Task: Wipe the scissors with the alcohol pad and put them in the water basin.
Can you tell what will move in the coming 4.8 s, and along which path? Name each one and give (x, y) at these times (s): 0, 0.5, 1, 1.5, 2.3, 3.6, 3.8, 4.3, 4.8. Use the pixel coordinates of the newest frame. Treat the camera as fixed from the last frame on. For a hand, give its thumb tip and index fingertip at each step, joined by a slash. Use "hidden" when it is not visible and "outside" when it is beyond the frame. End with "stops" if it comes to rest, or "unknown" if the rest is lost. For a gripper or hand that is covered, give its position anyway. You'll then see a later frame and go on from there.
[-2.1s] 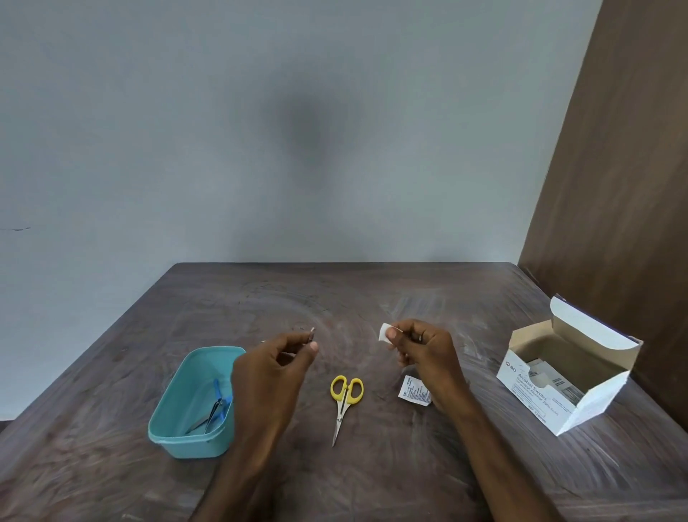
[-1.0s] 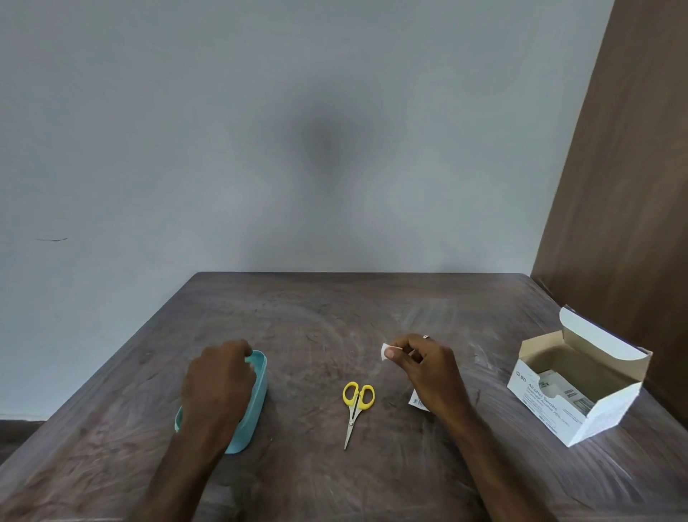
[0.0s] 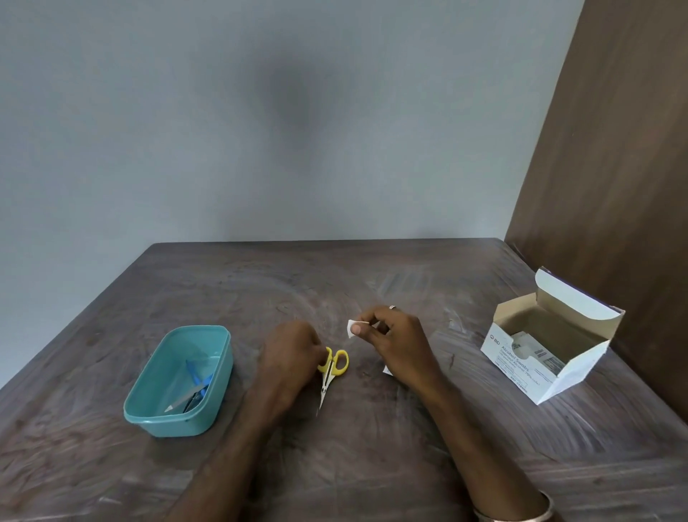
yellow-handled scissors: (328, 376) (342, 351) (354, 337) (361, 343) (344, 328) (340, 327) (342, 322) (340, 323) (350, 322)
white alcohol pad: (354, 328) (349, 331) (371, 309) (363, 312) (357, 324) (358, 322) (364, 318) (347, 329) (336, 344)
left hand: (321, 352)/(316, 359) (328, 323)/(331, 330) (322, 326)/(325, 309) (359, 351)/(365, 355) (344, 334)/(352, 332) (335, 335)/(343, 337) (338, 334)/(349, 330) (344, 351)/(356, 330) (348, 367)/(361, 340)
right hand: (354, 325)/(357, 328) (348, 329)/(350, 331) (371, 308)/(371, 306) (363, 311)/(364, 312) (354, 322)/(359, 326) (361, 321)/(357, 322) (366, 314)/(361, 315) (349, 329)/(348, 324) (333, 347)/(341, 343)

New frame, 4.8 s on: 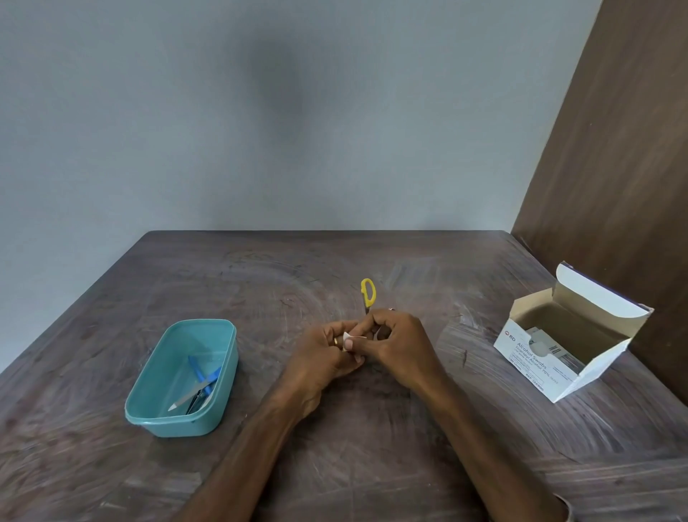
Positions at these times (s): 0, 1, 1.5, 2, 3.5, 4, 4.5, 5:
yellow-handled scissors: (363, 317) (360, 322) (360, 320) (363, 317) (355, 325) (356, 325) (365, 332) (373, 341)
white alcohol pad: (348, 340) (362, 330) (365, 325) (371, 317) (367, 329) (372, 331) (376, 318) (376, 318)
left hand: (360, 363)/(373, 335) (355, 362)/(367, 331) (356, 362)/(367, 329) (357, 358)/(368, 326) (365, 352)/(360, 330) (365, 353)/(360, 329) (370, 362)/(369, 340) (369, 371)/(376, 353)
right hand: (345, 343)/(353, 338) (357, 329)/(366, 328) (361, 322)/(370, 323) (369, 316)/(378, 317) (367, 331)/(373, 327) (371, 334)/(378, 329) (370, 322)/(379, 317) (368, 324)/(378, 319)

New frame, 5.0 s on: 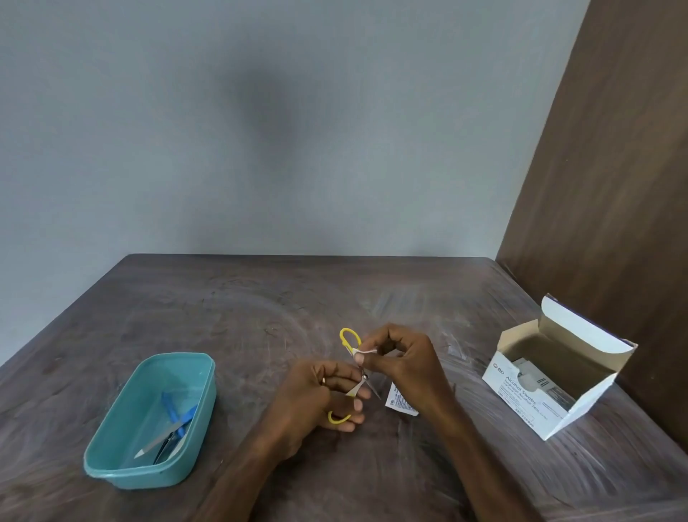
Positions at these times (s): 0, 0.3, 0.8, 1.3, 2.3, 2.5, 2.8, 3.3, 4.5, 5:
yellow-handled scissors: (359, 376) (362, 382) (363, 382) (360, 379) (363, 382) (364, 382) (361, 382) (362, 381) (362, 375) (360, 391)
white alcohol pad: (362, 352) (361, 354) (366, 345) (378, 333) (379, 343) (380, 342) (379, 341) (387, 341) (379, 335) (373, 342)
left hand: (355, 409)/(362, 389) (357, 416)/(365, 391) (353, 413)/(364, 391) (348, 412)/(360, 391) (350, 416)/(363, 393) (349, 416)/(363, 394) (345, 414)/(361, 392) (345, 413)/(361, 392) (347, 404)/(368, 371) (338, 414)/(367, 382)
right hand: (354, 358)/(364, 352) (354, 360)/(360, 356) (360, 349)/(369, 346) (373, 335)/(383, 339) (371, 351)/(391, 351) (370, 353)/(395, 349) (370, 352)/(394, 350) (372, 347)/(380, 336) (370, 344)/(379, 340) (364, 350)/(377, 347)

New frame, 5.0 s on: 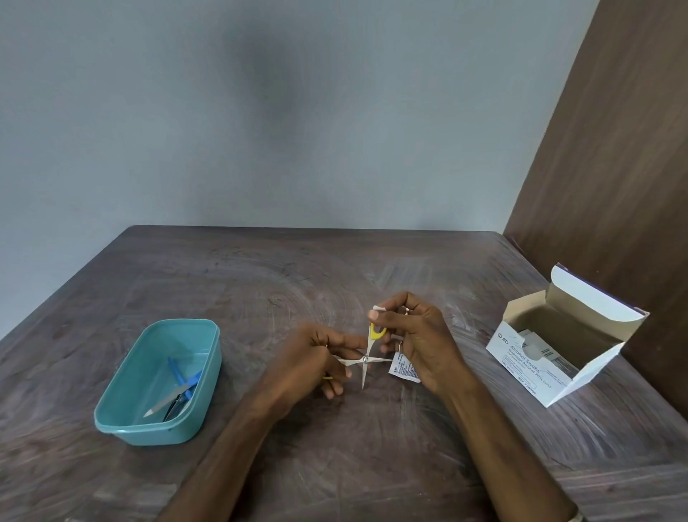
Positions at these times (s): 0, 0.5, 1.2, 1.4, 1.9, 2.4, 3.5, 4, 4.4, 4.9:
yellow-handled scissors: (364, 357) (364, 356) (363, 359) (361, 355) (355, 328) (337, 327) (376, 354) (357, 357) (355, 358) (360, 367)
white alcohol pad: (377, 310) (378, 306) (377, 312) (372, 314) (389, 307) (384, 300) (363, 316) stops
left hand: (342, 379)/(371, 349) (341, 378)/(369, 348) (333, 378)/(370, 350) (335, 374)/(366, 343) (342, 337)/(334, 302) (323, 301)/(321, 288) (365, 339)/(362, 304) (355, 331)/(356, 311) (356, 330)/(360, 307) (358, 340)/(363, 317)
right hand: (368, 318)/(381, 315) (369, 310)/(378, 312) (366, 320)/(378, 316) (361, 320)/(375, 319) (379, 314)/(392, 312) (376, 307)/(387, 304) (358, 317)/(366, 306) (355, 322)/(363, 306) (363, 314)/(375, 292) (354, 319)/(367, 297)

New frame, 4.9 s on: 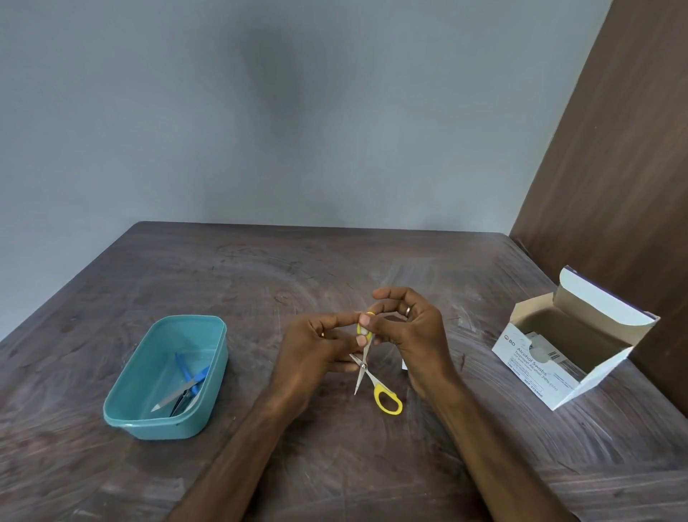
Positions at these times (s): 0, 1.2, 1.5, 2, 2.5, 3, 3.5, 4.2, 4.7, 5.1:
yellow-handled scissors: (367, 366) (359, 345) (362, 348) (349, 333) (353, 324) (340, 326) (356, 337) (353, 332) (363, 347) (354, 329)
white alcohol pad: (367, 317) (365, 325) (361, 324) (359, 338) (370, 323) (355, 334) (358, 325) (366, 325) (363, 325) (375, 314)
left hand: (364, 339)/(370, 317) (347, 327)/(341, 312) (349, 323)/(347, 317) (331, 311)/(328, 304) (331, 308)/(333, 296) (325, 310)/(322, 307) (344, 317)/(347, 309) (340, 317)/(343, 310) (353, 328)/(357, 315) (337, 316)/(341, 305)
right hand: (360, 319)/(374, 297) (366, 323)/(365, 318) (357, 328)/(364, 324) (357, 341)/(363, 338) (370, 325)/(376, 322) (352, 336)/(356, 332) (354, 329)/(364, 324) (362, 327)/(372, 324) (359, 328)/(366, 321) (371, 314)/(379, 313)

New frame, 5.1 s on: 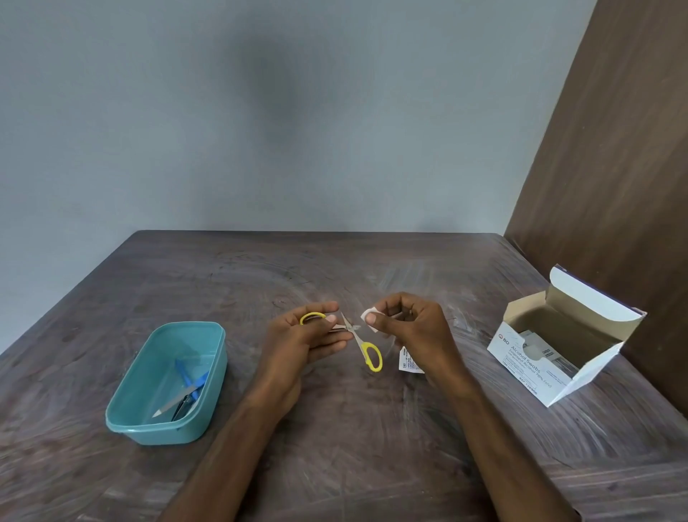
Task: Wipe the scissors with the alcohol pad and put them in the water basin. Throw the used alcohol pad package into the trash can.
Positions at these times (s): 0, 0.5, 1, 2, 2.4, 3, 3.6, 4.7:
yellow-handled scissors: (350, 332) (350, 316) (347, 325) (287, 313) (191, 342) (191, 395) hidden hidden
white alcohol pad: (371, 316) (367, 315) (358, 320) (411, 342) (408, 357) (373, 364) (220, 456) outside
torn alcohol pad wrapper: (410, 362) (410, 362) (410, 362) (410, 362) (416, 374) (385, 400) outside outside
left hand: (333, 319)/(337, 308) (346, 319)/(354, 323) (348, 328)/(352, 329) (285, 310)/(292, 311) (185, 336)/(185, 333) (187, 379)/(173, 397) (209, 434)/(213, 442) outside
right hand: (367, 317)/(374, 315) (366, 321)/(375, 317) (357, 326)/(365, 321) (408, 349)/(409, 332) (403, 367)/(404, 338) (370, 371)/(391, 343) (213, 445)/(225, 433) outside

